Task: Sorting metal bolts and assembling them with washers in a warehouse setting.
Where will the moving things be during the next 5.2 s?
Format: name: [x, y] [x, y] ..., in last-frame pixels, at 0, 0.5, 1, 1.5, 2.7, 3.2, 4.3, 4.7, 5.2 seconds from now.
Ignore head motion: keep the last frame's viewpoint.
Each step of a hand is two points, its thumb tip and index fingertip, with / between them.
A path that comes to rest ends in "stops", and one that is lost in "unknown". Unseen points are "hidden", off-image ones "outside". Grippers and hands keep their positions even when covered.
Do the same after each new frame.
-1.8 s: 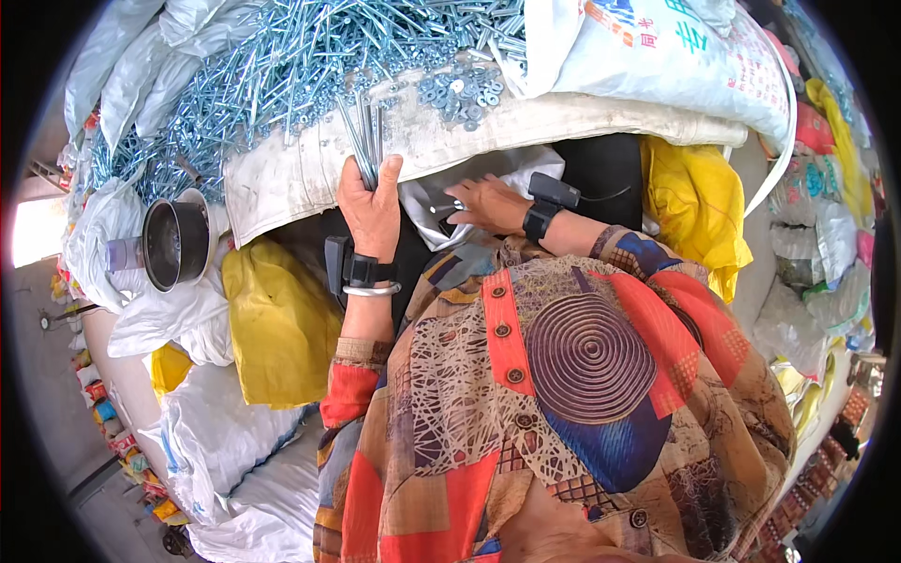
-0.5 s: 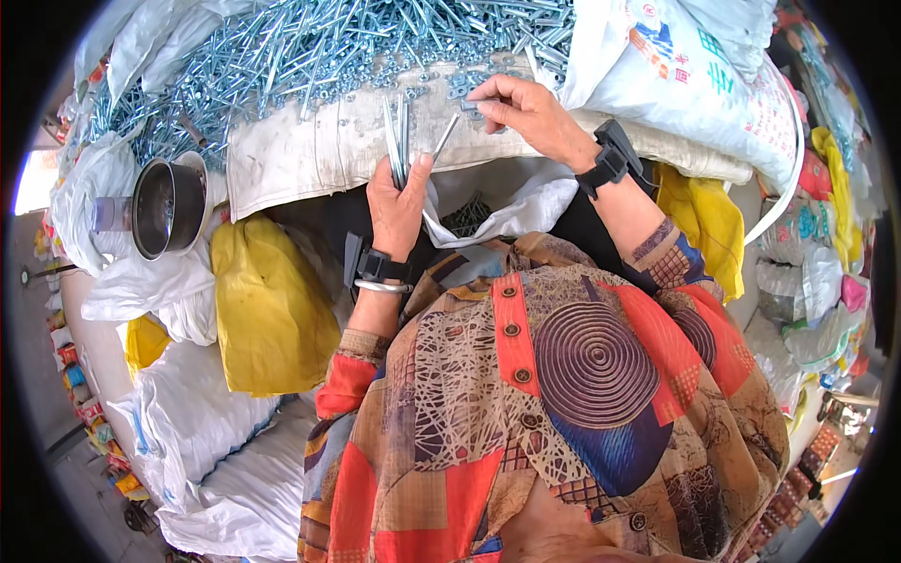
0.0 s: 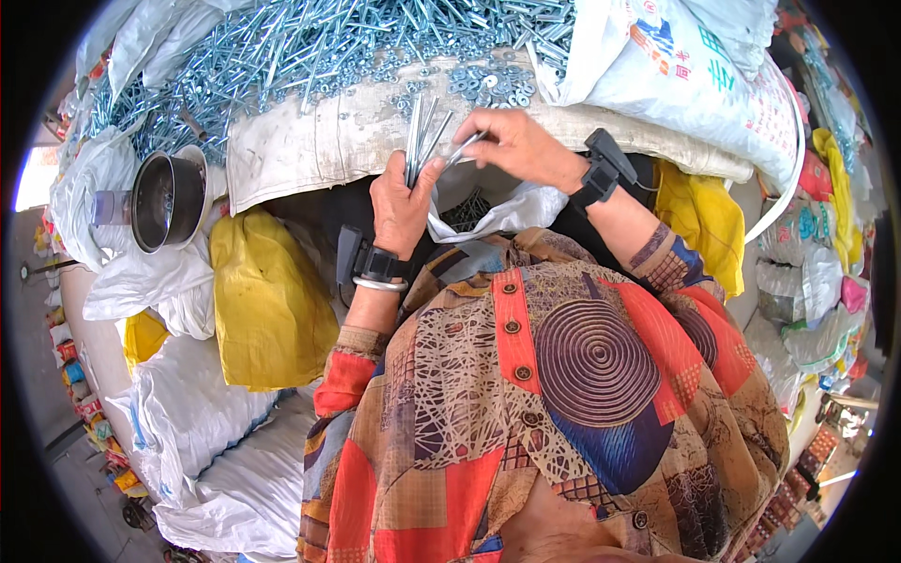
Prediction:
bunch of long steel bolts: [417, 144] [397, 139] [393, 138] [398, 143] [376, 149] [352, 157] [383, 144] stops
long steel bolt: [453, 156] [436, 158] [429, 147] [429, 144] [424, 154] [389, 161] [417, 137] stops
short metal sleeve: [469, 142] [438, 155] [426, 174] hidden hidden [386, 182] hidden hidden hidden
flat steel washer: hidden hidden hidden [470, 79] [433, 132] hidden hidden hidden hidden
left hand: [438, 162]/[414, 172] [412, 149]/[421, 173] [405, 149]/[424, 170] [413, 160]/[424, 176] [395, 161]/[406, 176] [367, 167]/[378, 185] [408, 158]/[394, 173] [410, 158]/[394, 175] [408, 158]/[400, 171]
right hand: [467, 147]/[454, 141] [463, 126]/[443, 118] [450, 149]/[440, 143] [482, 64]/[482, 73] [440, 139]/[433, 144] [480, 84]/[469, 79] [433, 116]/[425, 104] [438, 121]/[427, 117] [437, 115]/[431, 106]

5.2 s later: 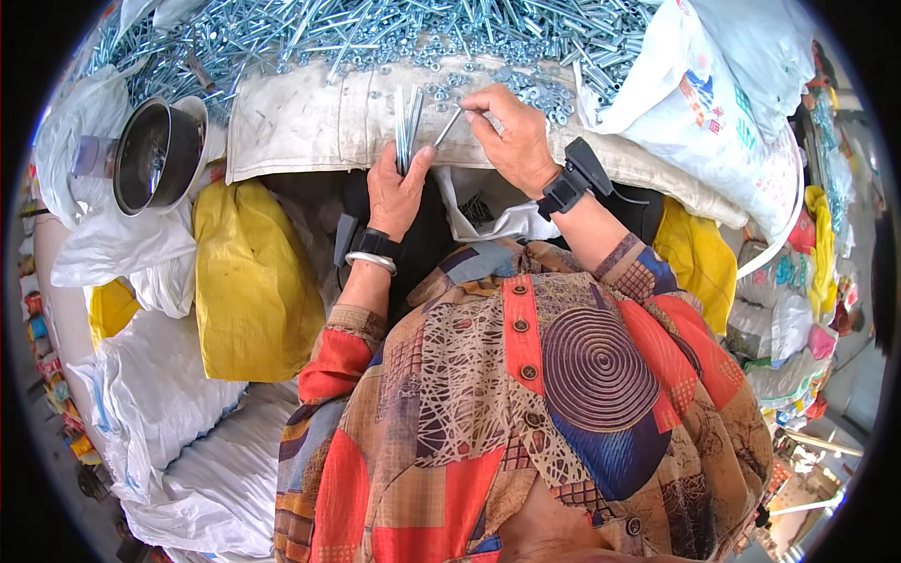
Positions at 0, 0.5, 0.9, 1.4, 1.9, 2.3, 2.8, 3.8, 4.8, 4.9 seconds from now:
bunch of long steel bolts: [405, 132] [408, 133] [407, 132] [407, 131] [411, 132] [404, 131] [403, 133] [437, 146] [413, 112] [386, 101]
long steel bolt: [445, 131] [445, 130] [445, 128] [444, 130] [444, 135] [441, 134] [437, 141] [484, 168] [449, 136] hidden
right hand: [472, 114]/[468, 103] [468, 118]/[463, 104] [471, 115]/[464, 102] [469, 116]/[462, 106] [470, 125]/[462, 113] [489, 68]/[483, 61] [479, 76]/[472, 70] [518, 153]/[517, 147] [477, 156]/[478, 159] [478, 134]/[479, 135]

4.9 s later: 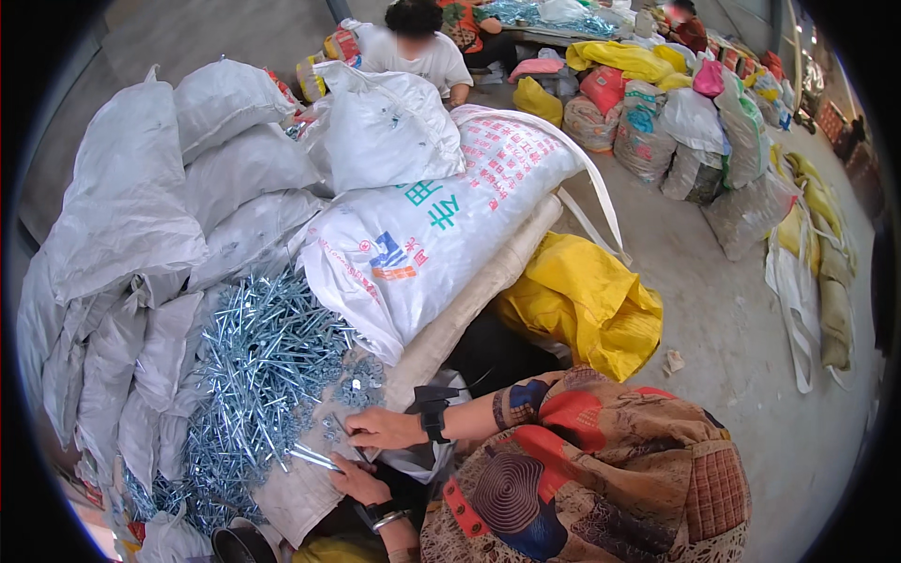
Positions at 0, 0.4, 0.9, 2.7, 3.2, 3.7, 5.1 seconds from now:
bunch of long steel bolts: [315, 459] [311, 441] [307, 435] [300, 431] [310, 439] [330, 435] [328, 459]
left hand: [330, 454]/[344, 458] [329, 437]/[332, 437] [326, 430]/[324, 433] [329, 434]/[323, 433] [334, 436]/[338, 439] [343, 442]/[357, 442] [339, 459]/[345, 472]
right hand: [353, 443]/[359, 438] [345, 443]/[344, 430] [343, 441]/[340, 424] [343, 419]/[336, 413] [367, 437]/[374, 450] [384, 423]/[382, 414] [364, 412]/[349, 382]

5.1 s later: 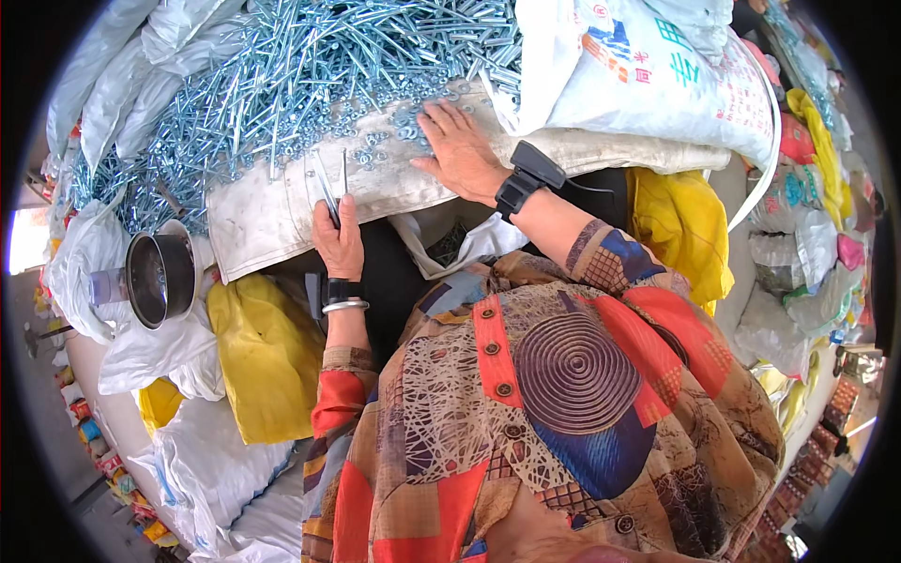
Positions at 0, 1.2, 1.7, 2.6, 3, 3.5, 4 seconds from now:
bunch of long steel bolts: [331, 190] [336, 187] [338, 191] [350, 174] [324, 189] [325, 189] [335, 186]
left hand: [345, 198]/[340, 216] [351, 197]/[345, 214] [352, 196]/[345, 214] [360, 195]/[355, 202] [342, 198]/[337, 213] [342, 197]/[336, 213] [349, 198]/[344, 210]
right hand: [417, 159]/[424, 116] [505, 107]/[501, 105] [504, 105]/[504, 108] [405, 98]/[394, 105] [404, 98]/[408, 103] [377, 140]/[374, 134] [357, 204]/[360, 198]

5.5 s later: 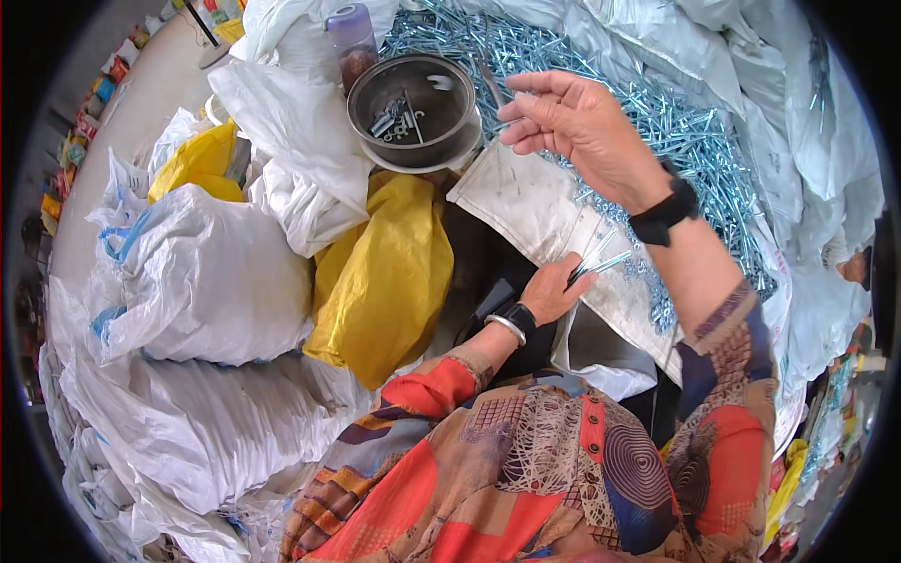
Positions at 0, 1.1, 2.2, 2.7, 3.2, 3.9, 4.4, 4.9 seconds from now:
bunch of long steel bolts: [591, 262] [562, 241] [562, 234] [563, 232] [579, 273] [608, 321] [613, 332] [613, 343]
long steel bolt: hidden hidden hidden hidden [603, 282] [626, 343] [630, 348] [630, 360]
short metal sleeve: hidden hidden hidden [669, 332] [652, 322] [673, 350] [664, 349] [670, 354]
left hand: [590, 276]/[574, 273] [567, 256]/[549, 260] [565, 252]/[548, 255] [564, 249]/[547, 253] [586, 290]/[572, 292] [612, 348]/[593, 343] [618, 355]/[600, 351] [617, 365]/[599, 361]
right hand: [530, 113]/[513, 109] [723, 296]/[738, 290] [676, 287]/[684, 286] [666, 333]/[674, 326] [660, 325]/[649, 317] [674, 355]/[677, 345] [656, 361]/[664, 338] [667, 361]/[676, 341]

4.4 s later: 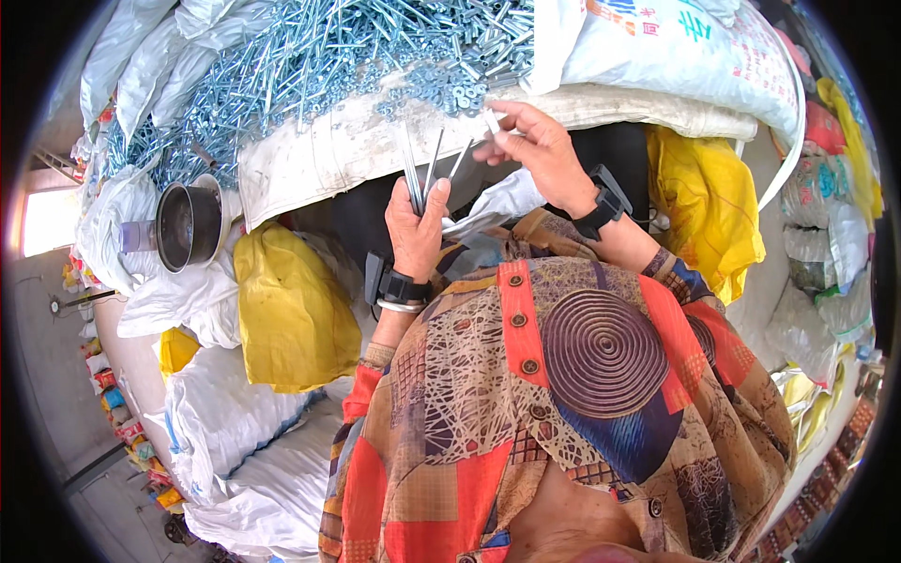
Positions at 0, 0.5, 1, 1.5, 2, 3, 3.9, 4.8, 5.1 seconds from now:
bunch of long steel bolts: [418, 172] [437, 177] [423, 167] [349, 167] [354, 164] stops
long steel bolt: [459, 162] [478, 168] [459, 165] [375, 154] [381, 151] [395, 147] stops
short metal sleeve: [493, 124] [501, 121] [464, 152] [375, 170] [382, 168] [392, 158] [386, 166] stops
flat steel washer: hidden hidden hidden hidden hidden [394, 123] [387, 154] stops
left hand: [446, 182]/[434, 196] [463, 188]/[449, 202] [444, 176]/[445, 183] [364, 170]/[369, 186] [370, 170]/[376, 180] [387, 168]/[381, 184] [375, 169]/[379, 183] [379, 167]/[378, 181] [380, 167]/[381, 175]
right hand: [495, 143]/[482, 115] [502, 132]/[496, 103] [466, 154]/[466, 131] [462, 97]/[463, 90] [400, 120]/[398, 113] [398, 129]/[394, 121] [385, 89]/[384, 81] [382, 126]/[376, 122] [385, 153]/[389, 155]

